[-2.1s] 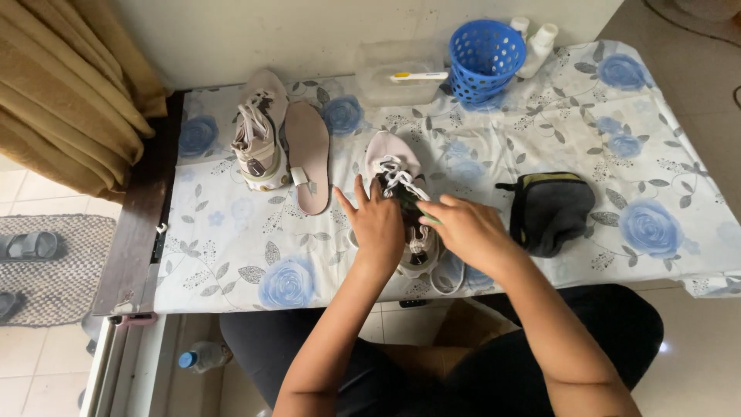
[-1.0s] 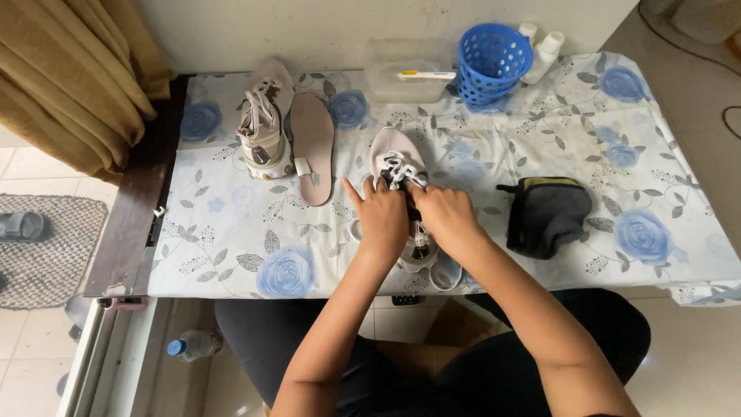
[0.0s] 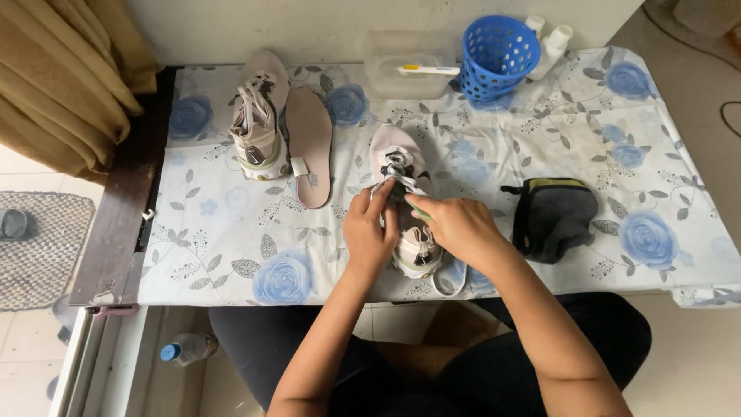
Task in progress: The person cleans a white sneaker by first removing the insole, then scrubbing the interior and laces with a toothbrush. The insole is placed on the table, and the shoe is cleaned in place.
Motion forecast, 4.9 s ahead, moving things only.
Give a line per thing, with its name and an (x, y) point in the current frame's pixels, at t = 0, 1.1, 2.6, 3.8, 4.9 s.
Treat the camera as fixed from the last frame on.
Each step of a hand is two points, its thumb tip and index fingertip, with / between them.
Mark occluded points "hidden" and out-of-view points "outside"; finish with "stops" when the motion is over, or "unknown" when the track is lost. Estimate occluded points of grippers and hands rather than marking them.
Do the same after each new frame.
pale pink-white sneaker: (405, 199) (417, 204) (427, 219) (424, 212) (402, 190)
green scrub brush: (415, 208) hidden (470, 227) (567, 133) (517, 136)
left hand: (385, 205)/(394, 183) (409, 201)/(406, 191) (421, 220)/(414, 208) (364, 163)/(364, 168) (421, 235)/(433, 211)
right hand: (428, 215)/(410, 200) (433, 204)/(431, 203) (472, 219)/(460, 208) (581, 147)/(573, 146) (541, 152)/(539, 154)

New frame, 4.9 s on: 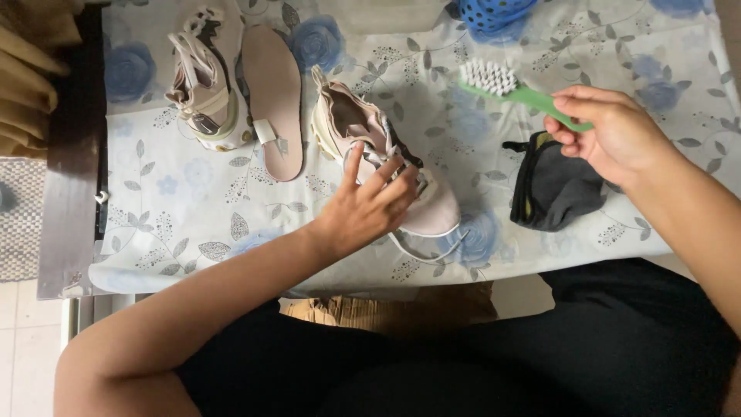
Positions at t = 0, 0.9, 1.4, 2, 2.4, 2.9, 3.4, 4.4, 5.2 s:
pale pink-white sneaker: (382, 160) (378, 165) (378, 166) (377, 174) (374, 173) (368, 177) (388, 180) (397, 209) (392, 207)
green scrub brush: (523, 95) outside outside outside stops
yellow and white toothbrush: outside outside outside (443, 7) (446, 11) (432, 18) (435, 94) (446, 157) (458, 162)
left hand: (405, 211)/(419, 183) (386, 202)/(397, 192) (370, 165)/(354, 133) (349, 189)/(342, 152) (325, 184)/(332, 171) (299, 179)/(312, 174) (343, 157)/(356, 158) (343, 168)/(350, 177) (373, 199)/(366, 179)
right hand: (555, 104)/(552, 107) outside (451, 4)/outside (462, 14)/(466, 22) (462, 27)/(467, 30) (450, 36)/(456, 38) (469, 109)/(463, 130) (474, 171)/(456, 195) (494, 166)/(474, 157)

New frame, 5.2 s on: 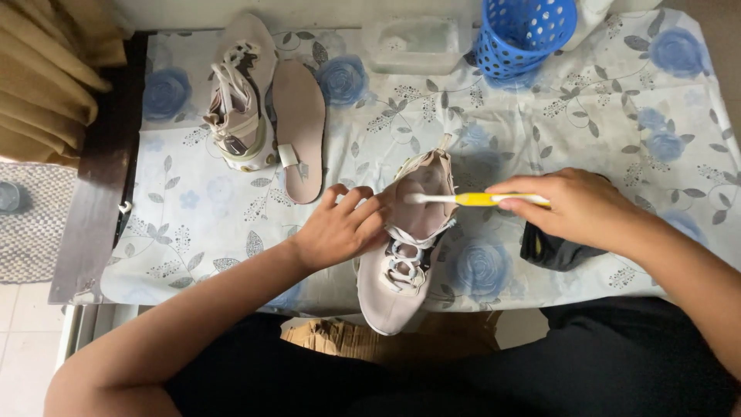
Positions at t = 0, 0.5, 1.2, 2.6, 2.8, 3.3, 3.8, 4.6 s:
yellow and white toothbrush: (475, 199) (466, 197) (436, 174) (468, 178) (455, 211) (464, 195) (463, 207) (461, 199)
left hand: (390, 228)/(385, 209) (404, 273)/(424, 236) (428, 301)/(427, 242) (431, 299)/(434, 232) (433, 298)/(440, 233) stops
right hand: (509, 206)/(490, 195) (498, 198)/(480, 198) (431, 150)/(453, 137) (479, 153)/(510, 155) (457, 188)/(486, 181) (472, 170)/(494, 161) (474, 181)/(496, 182) (470, 177)/(498, 174)

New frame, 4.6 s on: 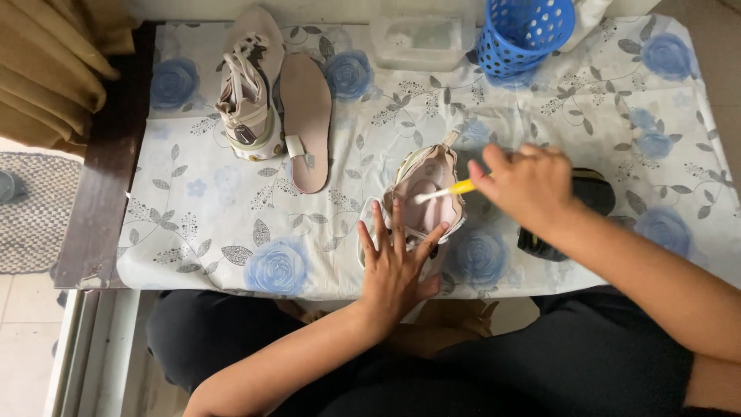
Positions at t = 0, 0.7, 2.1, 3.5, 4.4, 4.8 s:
yellow and white toothbrush: (463, 186) (458, 208) (444, 213) (453, 205) (454, 221) (478, 187)
right hand: (472, 165)/(498, 162) (468, 183)/(491, 183) (454, 188)/(473, 197) (464, 183)/(485, 189) (463, 198)/(489, 208) (488, 169)/(520, 179)

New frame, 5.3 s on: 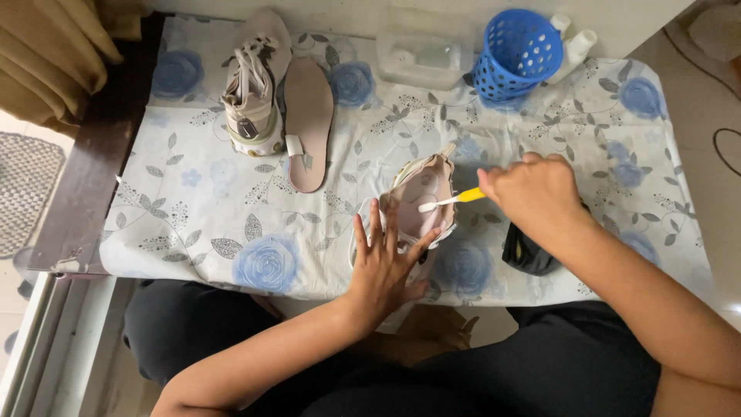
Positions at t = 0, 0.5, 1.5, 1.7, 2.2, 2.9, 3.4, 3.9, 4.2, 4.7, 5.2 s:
yellow and white toothbrush: (470, 196) (452, 239) (447, 201) (452, 197) (419, 251) (421, 227) (416, 227) (429, 239) (465, 195) (469, 191) (457, 188)
left hand: (423, 285)/(439, 227) (403, 218)/(406, 208) (381, 213)/(374, 222) (378, 213)/(374, 223) (377, 213)/(373, 211) (379, 205)/(373, 213) (374, 208)/(369, 214) (377, 209)/(374, 217) (381, 214)/(376, 219) (397, 215)/(393, 206) (379, 204)/(386, 219)
right hand: (484, 182)/(510, 192) (459, 225)/(490, 250) (448, 203)/(478, 191) (461, 200)/(492, 193) (420, 274)/(436, 274) (428, 249)/(425, 222) (423, 250)/(419, 225) (439, 261)/(433, 235) (482, 219)/(472, 194) (504, 191)/(474, 186) (446, 192)/(469, 186)

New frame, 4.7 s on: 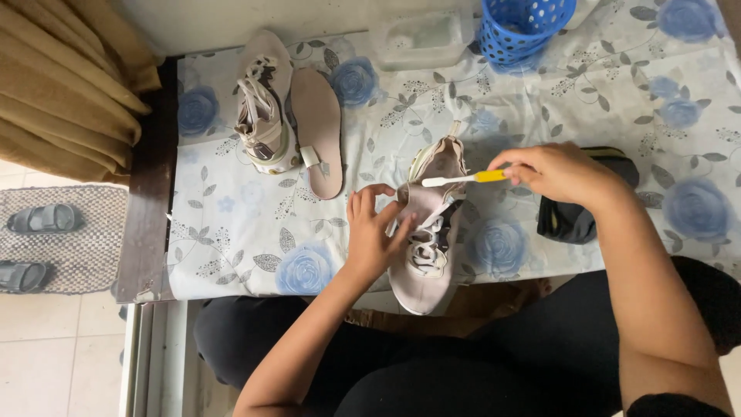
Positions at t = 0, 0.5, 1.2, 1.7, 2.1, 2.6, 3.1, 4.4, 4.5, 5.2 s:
pale pink-white sneaker: (427, 226) (424, 225) (422, 225) (414, 221) (416, 222) (408, 211) (405, 211) (414, 175) (418, 185) (433, 203)
yellow and white toothbrush: (487, 176) (472, 176) (457, 177) (445, 189) (452, 196) (465, 157) (436, 182) (459, 190) (460, 209) (462, 222)
left hand: (413, 215)/(408, 206) (396, 205)/(405, 218) (397, 202)/(412, 207) (386, 194)/(397, 197) (391, 199)/(399, 205) (417, 175)/(406, 176) (416, 177)/(406, 173) (370, 215)/(347, 141) (368, 217)/(354, 147) (400, 230)/(382, 180)
right hand: (524, 170)/(492, 170) (461, 182)/(485, 172) (446, 184)/(471, 172) (435, 195)/(461, 185) (442, 206)/(469, 192) (459, 144)/(493, 141) (429, 164)/(459, 166) (454, 202)/(476, 189) (463, 220)/(481, 212) (469, 225)/(465, 219)

